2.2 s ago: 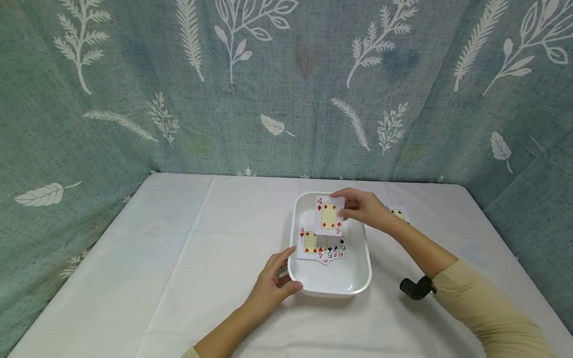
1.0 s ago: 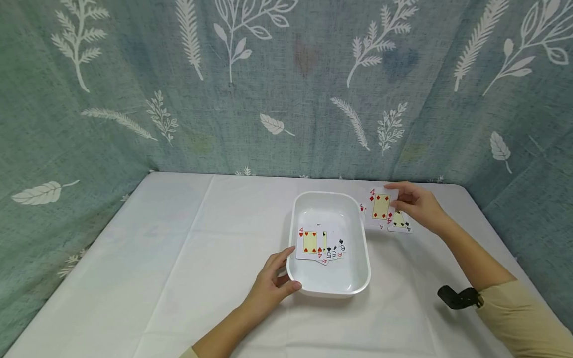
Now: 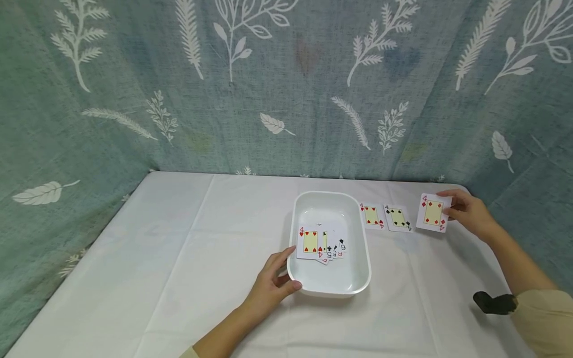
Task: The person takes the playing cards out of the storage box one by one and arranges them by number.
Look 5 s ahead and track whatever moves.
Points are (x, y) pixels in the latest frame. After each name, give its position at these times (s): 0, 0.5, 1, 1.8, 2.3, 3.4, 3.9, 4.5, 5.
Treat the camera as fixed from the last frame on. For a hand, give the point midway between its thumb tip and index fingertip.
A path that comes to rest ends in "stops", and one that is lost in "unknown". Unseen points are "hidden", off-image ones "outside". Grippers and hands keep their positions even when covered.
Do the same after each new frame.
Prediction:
right hand: (428, 202) (427, 206) (420, 208) (416, 210) (417, 210) (397, 199) (376, 199) (340, 211) (321, 224)

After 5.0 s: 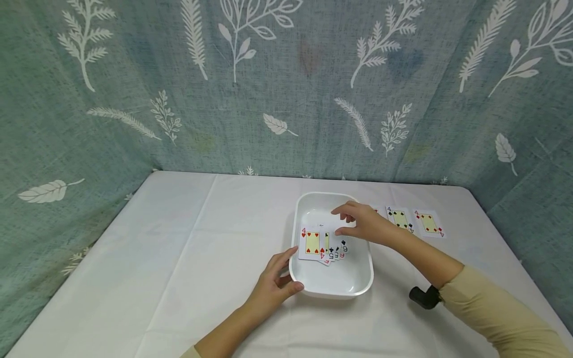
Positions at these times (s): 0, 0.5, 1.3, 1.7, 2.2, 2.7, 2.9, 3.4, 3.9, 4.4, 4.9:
four of hearts playing card: (312, 244) (312, 244) (312, 244) (312, 240) (320, 227) (340, 210) (354, 203) (385, 198) (408, 202) (439, 205) (462, 216)
right hand: (323, 225) (309, 236) (308, 237) (307, 226) (315, 214) (339, 196) (352, 190) (384, 186) (407, 190) (437, 193) (460, 204)

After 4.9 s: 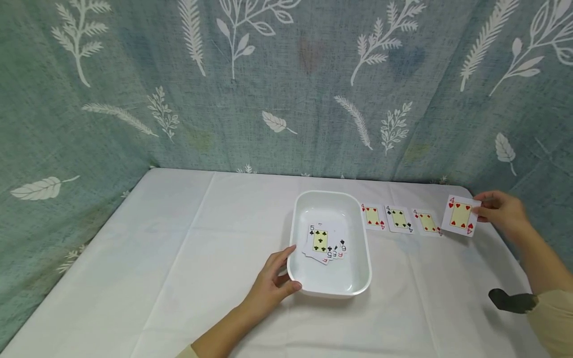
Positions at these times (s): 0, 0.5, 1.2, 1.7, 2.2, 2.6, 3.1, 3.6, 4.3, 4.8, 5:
four of hearts playing card: (461, 216) (466, 224) (463, 225) stops
right hand: (459, 204) (463, 212) (456, 212) (453, 214) (451, 211) (436, 206) (415, 199) (397, 198) (358, 204) (329, 215) (321, 220)

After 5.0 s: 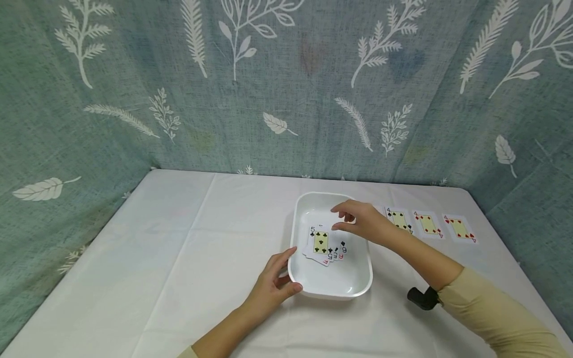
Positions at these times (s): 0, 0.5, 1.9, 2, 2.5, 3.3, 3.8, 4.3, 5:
five of clubs playing card: (321, 243) (321, 243) (317, 240) (317, 239) (318, 237) (345, 235) (371, 238) (392, 239) (386, 252)
right hand: (322, 222) (309, 234) (309, 229) (309, 228) (312, 224) (340, 222) (367, 224) (386, 225) (379, 238)

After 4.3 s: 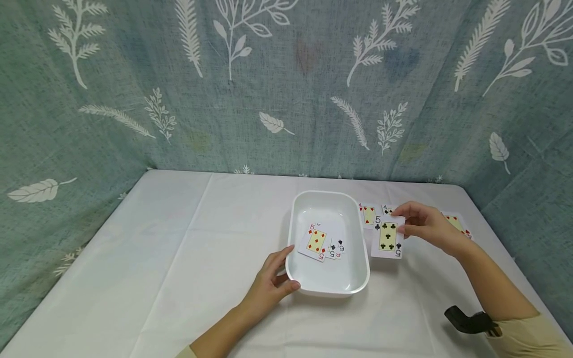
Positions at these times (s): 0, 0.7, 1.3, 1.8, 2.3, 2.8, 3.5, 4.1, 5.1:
five of clubs playing card: (388, 237) (382, 249) (379, 252) (379, 253) stops
right hand: (382, 223) (376, 235) (371, 239) (370, 241) (369, 237) (364, 224) (338, 216) (316, 222) (306, 236)

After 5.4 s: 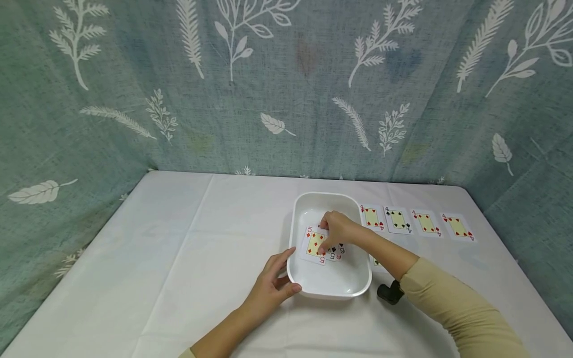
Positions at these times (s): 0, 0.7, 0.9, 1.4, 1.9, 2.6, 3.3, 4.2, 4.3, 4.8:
five of diamonds playing card: (315, 245) (312, 243) (311, 242) (317, 240) (331, 231) (368, 231) (408, 240) (415, 257) stops
right hand: (308, 238) (305, 229) (304, 228) (309, 226) (328, 220) (365, 218) (405, 227) (410, 243) (409, 243) (405, 244)

